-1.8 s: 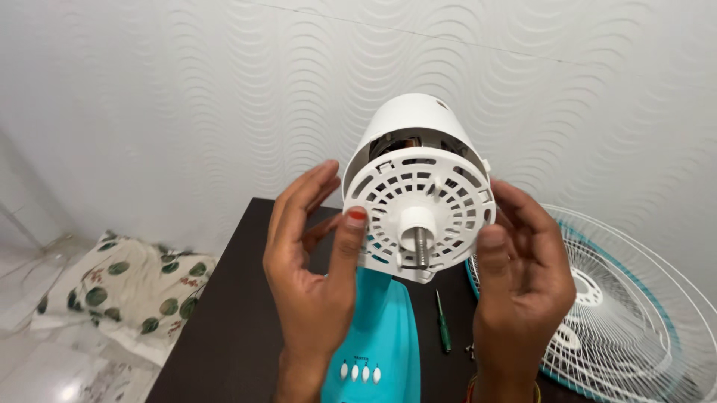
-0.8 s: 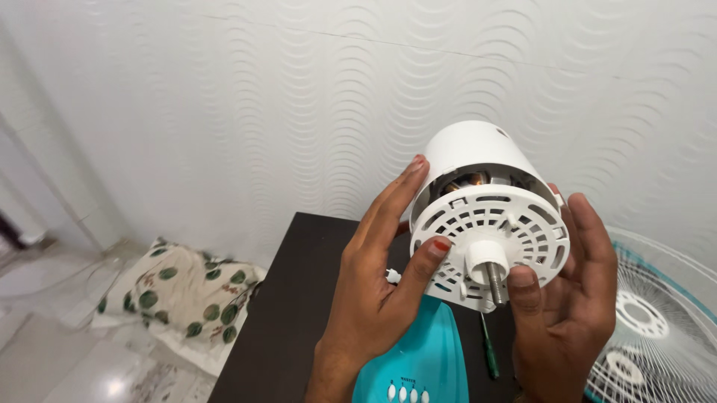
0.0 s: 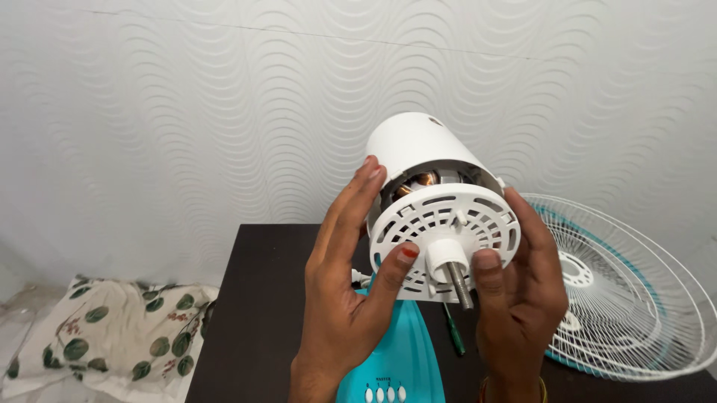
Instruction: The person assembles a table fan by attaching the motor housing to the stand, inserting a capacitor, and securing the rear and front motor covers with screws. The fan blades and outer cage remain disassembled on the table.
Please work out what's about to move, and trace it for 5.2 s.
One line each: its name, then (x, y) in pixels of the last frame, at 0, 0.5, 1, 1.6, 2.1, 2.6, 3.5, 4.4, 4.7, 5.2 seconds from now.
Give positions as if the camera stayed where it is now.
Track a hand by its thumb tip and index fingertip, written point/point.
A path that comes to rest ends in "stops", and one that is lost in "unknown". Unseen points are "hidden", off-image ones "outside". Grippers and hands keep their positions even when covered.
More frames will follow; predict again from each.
white slotted front motor cover: (445, 243) (449, 240) (452, 233) (452, 233) (452, 228) (456, 228) (454, 227) (444, 218) stops
left hand: (411, 245)/(379, 175) (417, 260)/(368, 194) (399, 249)/(376, 222) (397, 244)/(383, 203) (414, 239)/(383, 187) (393, 239)/(389, 191) (436, 299)/(384, 200) (394, 243)/(377, 192) (409, 237)/(378, 179) (428, 218)/(413, 163)
right hand: (484, 247)/(512, 198) (503, 244)/(526, 226) (499, 244)/(526, 217) (497, 242)/(517, 210) (501, 238)/(518, 201) (501, 239)/(515, 217) (517, 233)/(506, 258) (491, 231)/(503, 227) (495, 224)/(507, 196) (510, 219)/(495, 172)

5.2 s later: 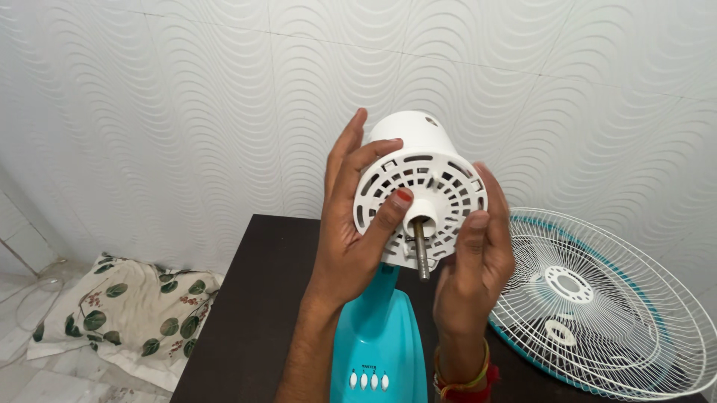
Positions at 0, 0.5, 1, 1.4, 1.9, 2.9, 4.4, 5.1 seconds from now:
left hand: (400, 202)/(395, 153) (406, 205)/(388, 139) (409, 209)/(379, 141) (408, 220)/(394, 138) (404, 228)/(382, 126) (402, 221)/(384, 131) (373, 213)/(374, 134) (385, 272)/(366, 145)
right hand: (485, 214)/(479, 170) (476, 210)/(469, 164) (480, 209)/(488, 160) (469, 209)/(459, 155) (487, 236)/(454, 140) (464, 219)/(449, 134) (468, 214)/(450, 139) (465, 216)/(450, 142)

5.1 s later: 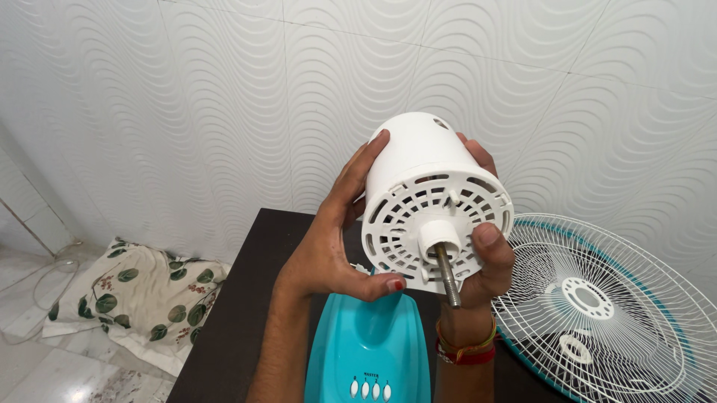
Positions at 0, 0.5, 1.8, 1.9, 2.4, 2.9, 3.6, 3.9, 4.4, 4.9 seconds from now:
white slotted front motor cover: (437, 228) (441, 230) (453, 230) (447, 232) (447, 232) (440, 237) (432, 238) (429, 234) (431, 218) (429, 221)
left hand: (394, 284)/(379, 146) (395, 339)/(361, 159) (441, 311)/(335, 155) (452, 310)/(345, 158) (458, 296)/(356, 154) (442, 314)/(440, 306) (444, 298)/(459, 319) (442, 295)/(456, 310) (442, 279)/(453, 294) (447, 282)/(450, 291)
right hand: (485, 229)/(470, 145) (488, 227)/(470, 146) (500, 229)/(477, 154) (491, 231)/(476, 148) (488, 231)/(475, 147) (487, 242)/(481, 150) (480, 244)/(478, 151) (473, 238)/(474, 152) (472, 228)/(475, 140) (468, 228)/(471, 145)

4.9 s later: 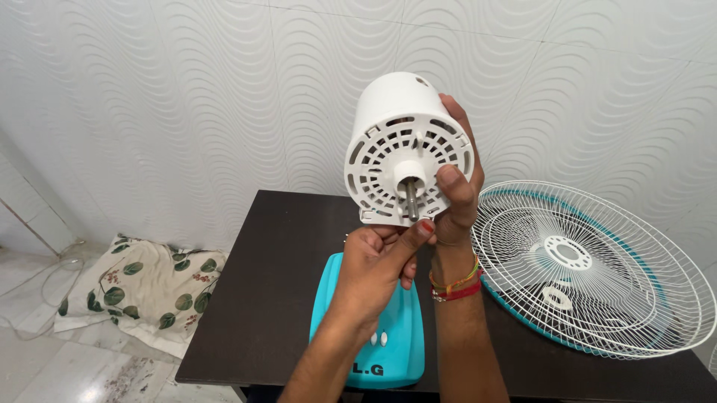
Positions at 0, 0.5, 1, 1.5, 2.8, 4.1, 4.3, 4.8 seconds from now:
white slotted front motor cover: (409, 170) (415, 165) (411, 163) (416, 164) (417, 159) (413, 153) stops
white cylindrical motor housing: (401, 96) (401, 92) (400, 91) (393, 94) (388, 94) (395, 82) stops
left hand: (427, 223)/(433, 236) (378, 216)/(349, 187) (361, 173)/(361, 91) (368, 173)/(355, 95) (376, 170)/(349, 99) (404, 192)/(370, 88) (405, 195)/(372, 91) (403, 191)/(384, 83)
right hand: (441, 169)/(444, 100) (454, 166)/(447, 99) (451, 164)/(444, 99) (456, 160)/(440, 98) (454, 153)/(461, 111) (444, 151)/(462, 113) stops

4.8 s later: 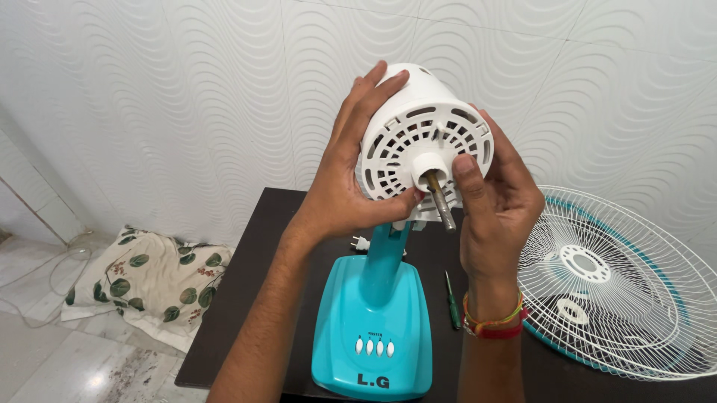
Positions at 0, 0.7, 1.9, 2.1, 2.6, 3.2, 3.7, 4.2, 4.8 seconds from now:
green-handled screwdriver: (453, 305) (453, 305) (453, 305) (453, 305) (453, 307) (495, 345) (441, 366) (431, 382) (418, 399)
left hand: (415, 202)/(400, 87) (412, 201)/(397, 80) (408, 198)/(394, 90) (407, 197)/(394, 88) (410, 194)/(416, 100) (406, 191)/(436, 96) (405, 193)/(434, 90) (401, 189)/(437, 91) (400, 189)/(437, 99)
right hand: (462, 160)/(479, 118) (466, 161)/(484, 122) (457, 310)/(472, 301) (447, 315)/(466, 303) (452, 312)/(461, 311) (512, 300)/(534, 298) (457, 289)/(484, 291) (452, 293)/(477, 294) (439, 299)/(463, 298)

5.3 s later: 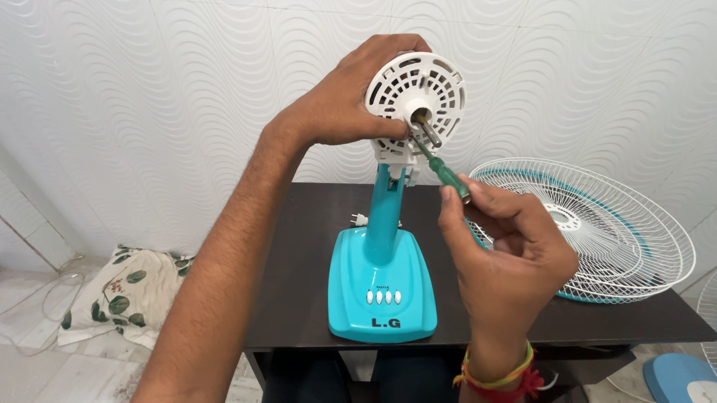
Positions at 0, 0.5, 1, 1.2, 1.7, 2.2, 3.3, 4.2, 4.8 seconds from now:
green-handled screwdriver: (443, 171) (435, 175) (437, 174) (430, 175) (419, 178) (424, 178) stops
right hand: (447, 194)/(469, 191) (434, 200)/(454, 187) (436, 194)/(447, 171) (435, 207)/(441, 175) (419, 211)/(431, 195) (429, 214)/(438, 184) (445, 211)/(458, 180) (444, 210)/(454, 183) (427, 213)/(444, 182)

